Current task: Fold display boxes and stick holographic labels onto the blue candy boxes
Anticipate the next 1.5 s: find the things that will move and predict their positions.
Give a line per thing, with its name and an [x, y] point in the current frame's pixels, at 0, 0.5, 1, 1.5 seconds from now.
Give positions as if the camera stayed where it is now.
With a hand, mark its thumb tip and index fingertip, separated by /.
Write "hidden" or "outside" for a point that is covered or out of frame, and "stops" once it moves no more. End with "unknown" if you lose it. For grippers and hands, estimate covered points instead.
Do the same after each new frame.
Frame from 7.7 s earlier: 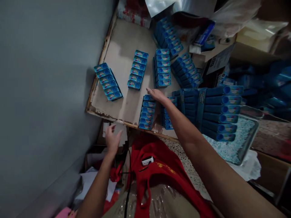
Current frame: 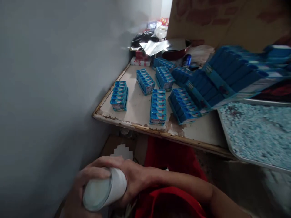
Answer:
white thermos bottle: [116, 184] [148, 149] [155, 150] [155, 154]
white thermos lid: [99, 192] [143, 148] [152, 147] [154, 153]
left hand: [107, 212]/[107, 167] [152, 149]/[143, 135] [155, 157]/[148, 140] [157, 157]/[164, 136]
right hand: [115, 212]/[104, 179] [140, 154]/[144, 142] [146, 161]/[150, 142] [147, 165]/[149, 145]

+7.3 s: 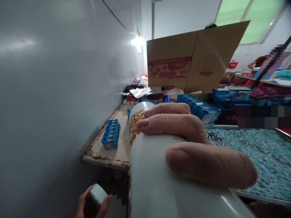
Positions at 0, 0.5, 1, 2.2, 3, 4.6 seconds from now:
white thermos bottle: hidden hidden [125, 175] [149, 179] [133, 199] outside
white thermos lid: hidden hidden hidden [131, 176] [126, 190] outside

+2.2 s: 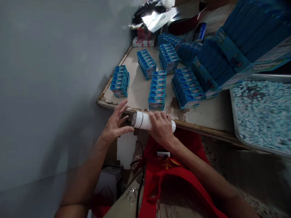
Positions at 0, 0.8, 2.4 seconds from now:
white thermos bottle: [154, 123] [138, 134] [106, 155]
white thermos lid: [137, 119] [132, 128] [100, 154]
left hand: [134, 125]/[130, 104] [141, 127]/[125, 118] [119, 134]/[116, 130]
right hand: [150, 123]/[148, 114] [140, 135]/[143, 128] [162, 146]/[161, 146]

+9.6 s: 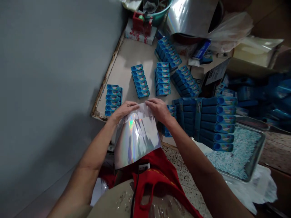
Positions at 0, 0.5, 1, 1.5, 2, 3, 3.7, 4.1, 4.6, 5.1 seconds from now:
holographic label sheet: [137, 134] [133, 132] [134, 126] [142, 117] stops
small holographic label: hidden hidden hidden [155, 75] [160, 67] [159, 62] [161, 59] [158, 63] [157, 65] [162, 65]
left hand: [141, 107]/[140, 110] [135, 105]/[134, 108] [138, 98]/[137, 102] [145, 77]/[147, 81] [157, 63]/[152, 69] [154, 61]/[152, 62] [158, 53]/[155, 62] [155, 62]/[153, 65] [154, 62]/[153, 65] [159, 65]/[156, 68]
right hand: [148, 106]/[144, 104] [144, 106]/[143, 107] [145, 98]/[146, 99] [165, 75]/[165, 78] [165, 69]/[166, 70] [166, 62]/[166, 62] [165, 59]/[166, 59] [161, 62]/[163, 62] [162, 64]/[165, 61] [170, 65]/[169, 61]

